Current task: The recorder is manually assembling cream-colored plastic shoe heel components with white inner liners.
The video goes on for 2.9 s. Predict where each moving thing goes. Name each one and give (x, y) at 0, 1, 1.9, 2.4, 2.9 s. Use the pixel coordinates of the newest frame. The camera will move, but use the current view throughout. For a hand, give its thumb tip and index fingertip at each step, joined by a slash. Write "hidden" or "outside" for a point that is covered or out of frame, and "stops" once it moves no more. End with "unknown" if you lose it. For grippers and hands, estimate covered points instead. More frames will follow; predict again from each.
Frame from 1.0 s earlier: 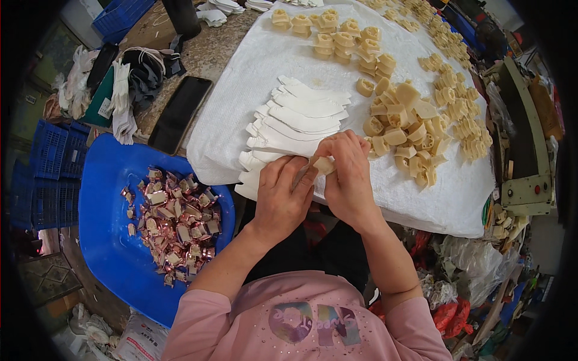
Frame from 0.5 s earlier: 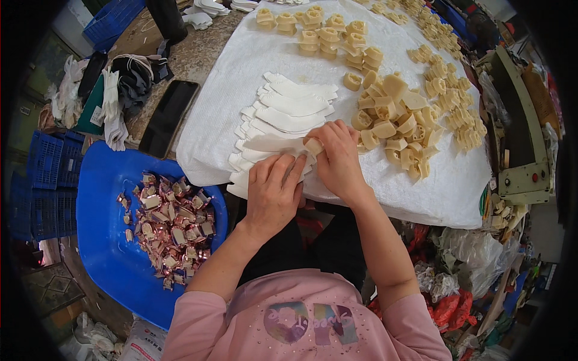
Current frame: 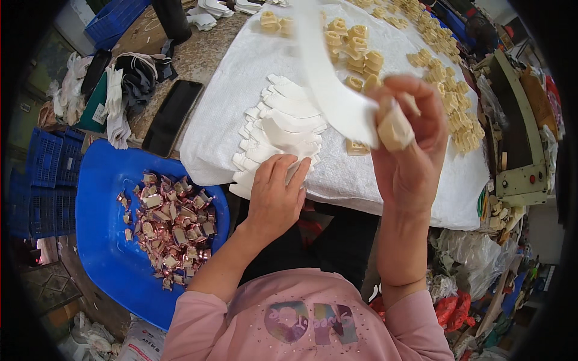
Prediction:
white curved liner strip: (327, 86) (312, 180) (319, 185) (321, 189) (332, 203)
cream plastic heel piece: (395, 129) (380, 143) (381, 193) (386, 211) (353, 222)
left hand: (301, 192)/(306, 163) (313, 174)/(328, 164) (320, 181)/(332, 172) (318, 186)/(331, 176) (329, 204)/(348, 192)
right hand: (377, 117)/(384, 79) (383, 162)/(385, 153) (384, 200)/(383, 184) (382, 210)/(397, 201) (355, 218)/(371, 215)

